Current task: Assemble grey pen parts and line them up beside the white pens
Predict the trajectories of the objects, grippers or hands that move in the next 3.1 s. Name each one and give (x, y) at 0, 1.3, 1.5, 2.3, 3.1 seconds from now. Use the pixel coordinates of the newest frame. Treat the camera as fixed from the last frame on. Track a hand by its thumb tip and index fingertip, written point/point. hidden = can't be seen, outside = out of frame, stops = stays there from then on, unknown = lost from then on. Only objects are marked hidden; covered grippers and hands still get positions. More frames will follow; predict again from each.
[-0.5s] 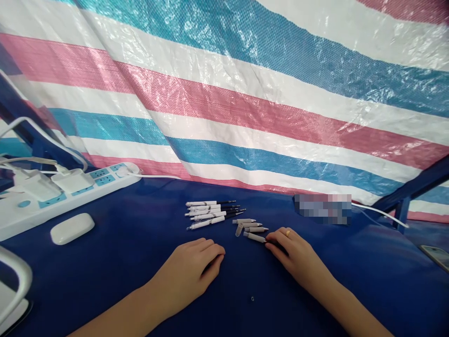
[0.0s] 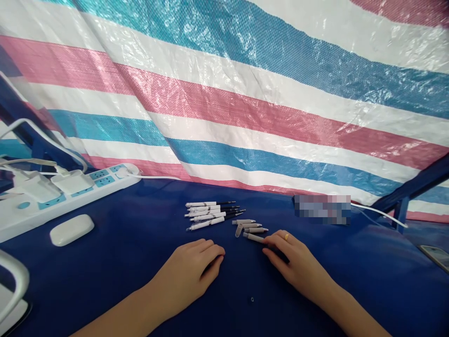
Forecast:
grey pen barrel: (239, 230) (238, 270) (239, 274) (244, 276) (242, 277)
small metal pen tip: (252, 300) (254, 272) (252, 273) (257, 275) (254, 278)
left hand: (220, 257)/(227, 259) (230, 275)/(238, 273) (232, 277)/(240, 275) (240, 279)/(243, 276) (239, 279)/(242, 280)
right hand: (267, 250)/(261, 246) (259, 277)/(253, 276) (259, 280)/(252, 279) (255, 282)/(255, 282) (253, 283)/(252, 282)

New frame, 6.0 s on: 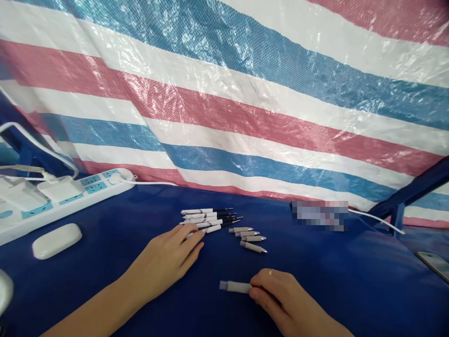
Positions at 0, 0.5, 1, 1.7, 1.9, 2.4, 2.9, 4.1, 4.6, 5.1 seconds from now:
grey pen barrel: (236, 286) (236, 286) (258, 243) (263, 239) (257, 247) (247, 265) (244, 282) (245, 284) (247, 291) (246, 304)
white pen body with refill: (212, 228) (212, 229) (212, 232) (211, 236) (213, 243) (223, 263) (220, 281) (223, 284) (226, 289) (227, 302)
left hand: (201, 241)/(206, 235) (198, 239)/(201, 234) (194, 241)/(201, 235) (194, 240)/(202, 236) (196, 244)/(203, 241) (203, 264)/(219, 258) (213, 283)/(217, 280) (215, 290)/(214, 291) (218, 297)/(216, 295) (213, 304)/(220, 293)
right hand: (251, 289)/(249, 301) (251, 285)/(250, 300) (274, 251)/(269, 256) (279, 245)/(273, 242) (275, 251)/(268, 250) (263, 265)/(260, 277) (256, 274)/(262, 301) (252, 298)/(245, 280) (248, 311)/(245, 293) (247, 309)/(250, 324)

